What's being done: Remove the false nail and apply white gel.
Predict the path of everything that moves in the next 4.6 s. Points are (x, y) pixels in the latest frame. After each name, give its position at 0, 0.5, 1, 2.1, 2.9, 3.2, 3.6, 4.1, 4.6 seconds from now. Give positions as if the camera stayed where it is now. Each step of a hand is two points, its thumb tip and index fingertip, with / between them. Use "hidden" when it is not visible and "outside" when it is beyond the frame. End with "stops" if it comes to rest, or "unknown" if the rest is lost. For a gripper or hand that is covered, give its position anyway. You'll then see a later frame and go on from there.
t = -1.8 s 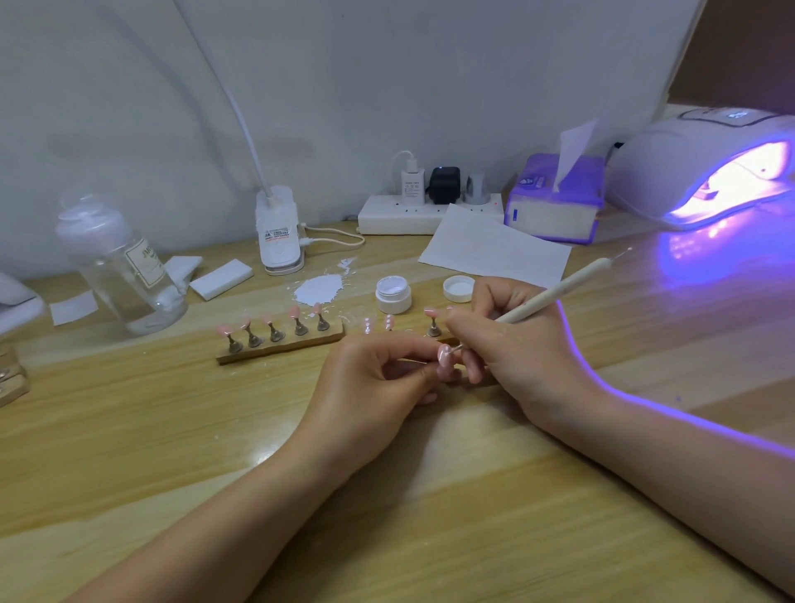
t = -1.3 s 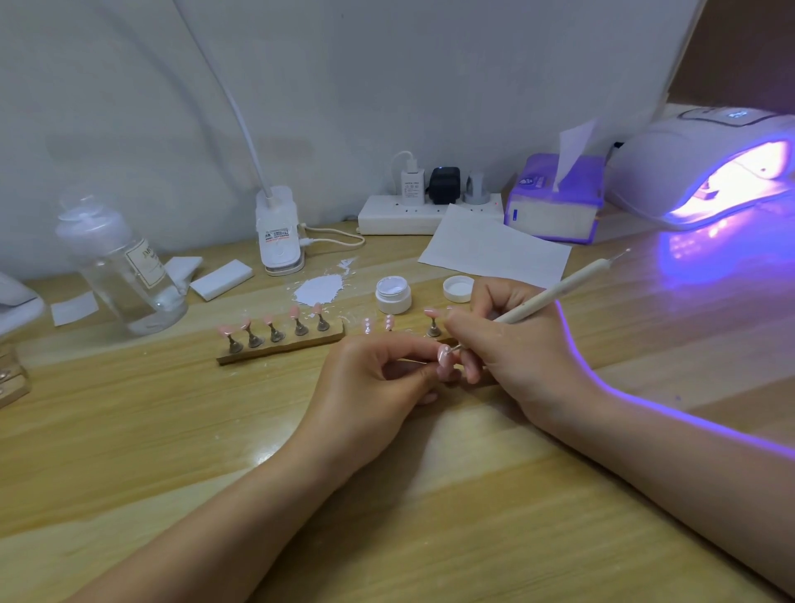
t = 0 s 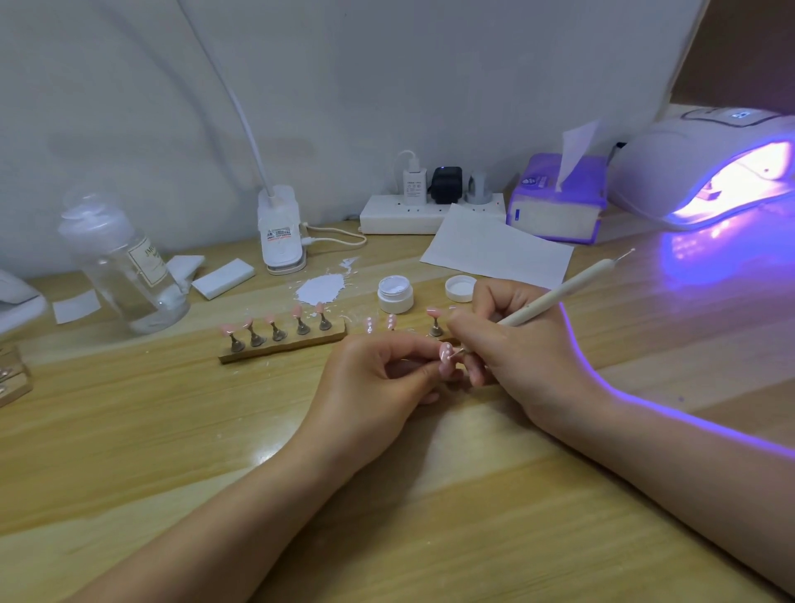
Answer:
white dotting tool: (544, 301) (541, 300) (543, 299) (542, 300) (543, 300) (542, 300) (543, 301) (542, 301) (607, 307)
left hand: (454, 365)/(476, 365) (455, 365)/(477, 366) (456, 365)/(475, 365) (457, 363)/(477, 363) (456, 363)/(473, 364) (457, 364)/(474, 364) (457, 363)/(474, 363) (458, 363)/(476, 363) (455, 349)/(463, 341)
right hand: (434, 315)/(491, 332) (434, 314)/(486, 336) (438, 314)/(488, 332) (437, 316)/(482, 335) (433, 313)/(485, 335) (433, 315)/(487, 336) (436, 313)/(485, 333) (436, 315)/(486, 334) (530, 226)/(469, 299)

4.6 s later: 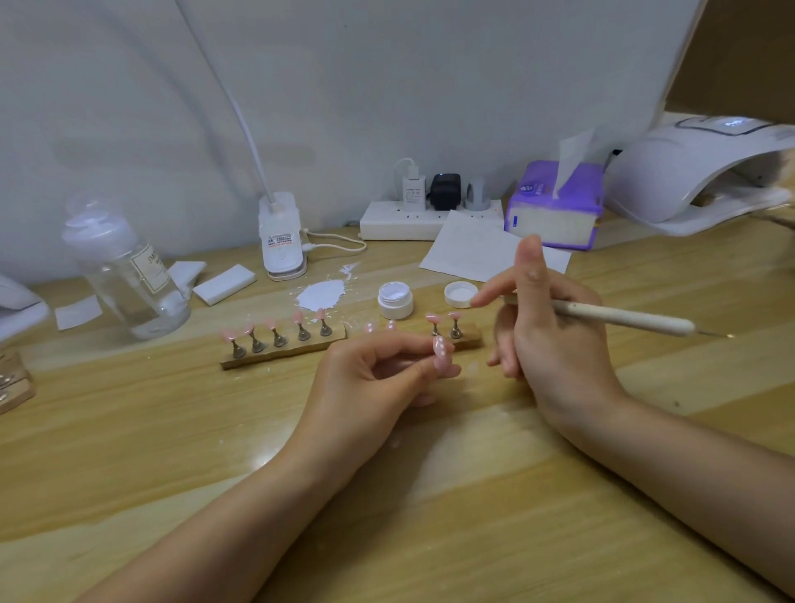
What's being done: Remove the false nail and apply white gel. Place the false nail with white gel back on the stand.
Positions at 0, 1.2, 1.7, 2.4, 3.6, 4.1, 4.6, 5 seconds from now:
white dotting tool: (602, 315) (492, 328) (476, 339) (507, 330) (527, 332) (522, 333) (477, 203) (414, 231)
pink false nail: (440, 348) (415, 301) (408, 320) stops
pink false nail: (434, 318) (434, 318) (434, 318) (434, 318) (452, 308) (435, 336) (435, 341) (437, 342)
left hand: (455, 355)/(462, 347) (469, 374)/(480, 392) (463, 372)/(477, 390) (440, 360)/(462, 376) (437, 355)/(451, 347) (442, 346)/(462, 344) (443, 344)/(453, 353) (443, 347)/(453, 351)
right hand: (527, 236)/(468, 306) (407, 311)/(437, 290) (403, 327)/(422, 316) (432, 320)/(448, 304) (445, 321)/(472, 301) (424, 315)/(444, 299) (402, 204)/(420, 223) (384, 260)/(402, 259)

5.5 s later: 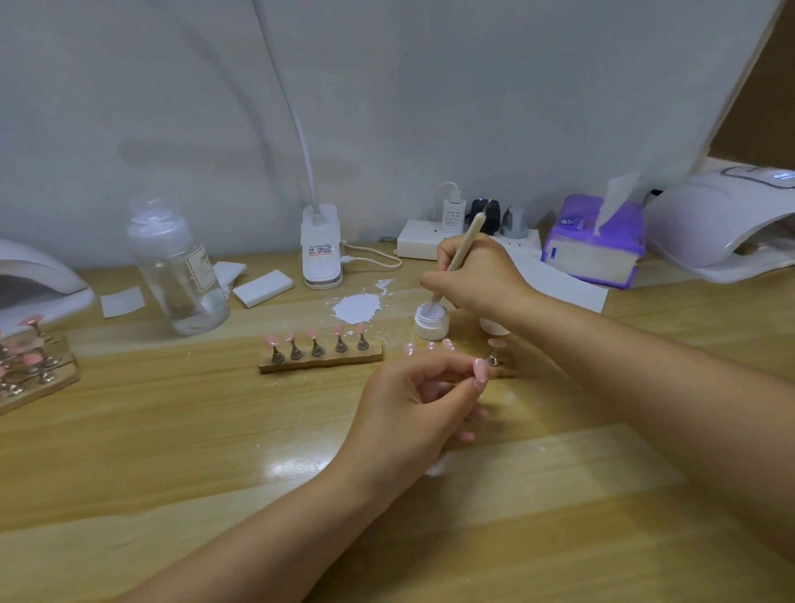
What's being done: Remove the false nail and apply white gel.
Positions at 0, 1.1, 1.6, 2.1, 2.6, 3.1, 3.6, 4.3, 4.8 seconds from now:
white dotting tool: (458, 256) (602, 346) stops
pink false nail: (481, 370) (494, 390) stops
left hand: (489, 373)/(502, 380) (494, 397)/(530, 393) (496, 397)/(524, 396) stops
right hand: (424, 276)/(443, 281) (485, 333)/(527, 362) (490, 344)/(534, 365) (491, 347)/(529, 368) (490, 349)/(527, 370) (491, 348)/(530, 370) (489, 349)/(526, 373) (491, 350)/(526, 370) (492, 334)/(534, 363)

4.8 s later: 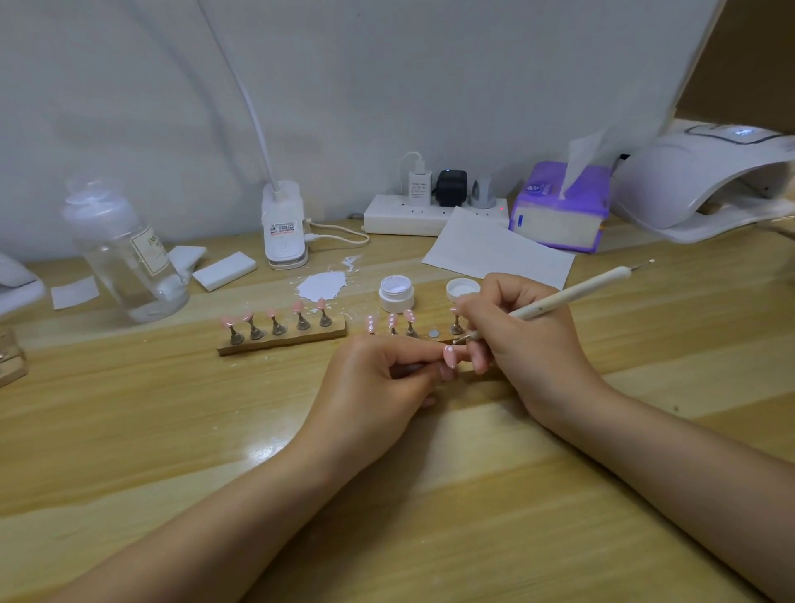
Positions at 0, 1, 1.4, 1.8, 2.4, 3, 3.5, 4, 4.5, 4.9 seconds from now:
white dotting tool: (555, 300) (550, 302) (548, 303) (548, 304) (548, 303) (549, 302) (547, 303) (575, 300) (553, 313) (548, 311)
right hand: (450, 300)/(490, 325) (448, 320)/(483, 340) (445, 319)/(482, 340) (444, 319)/(483, 343) (445, 317)/(484, 340) (447, 319)/(485, 341) (448, 320)/(486, 343) (461, 262)/(486, 296) (439, 319)/(492, 339) (441, 334)/(489, 341)

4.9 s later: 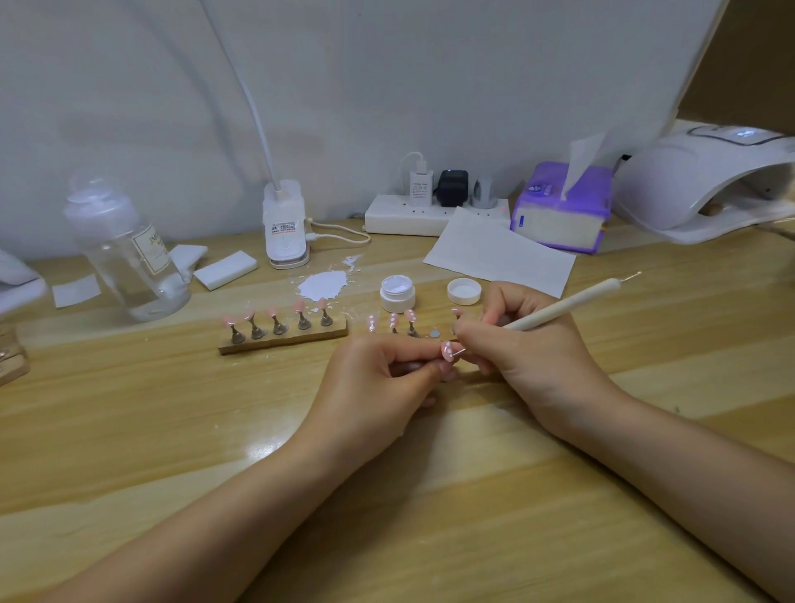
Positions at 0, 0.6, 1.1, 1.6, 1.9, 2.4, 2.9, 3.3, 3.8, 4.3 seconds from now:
right hand: (442, 335)/(490, 342) (442, 335)/(490, 342) (440, 337)/(490, 346) (440, 338)/(490, 343) (444, 337)/(489, 342) (449, 332)/(494, 341) (440, 322)/(477, 320) (443, 332)/(483, 338) stops

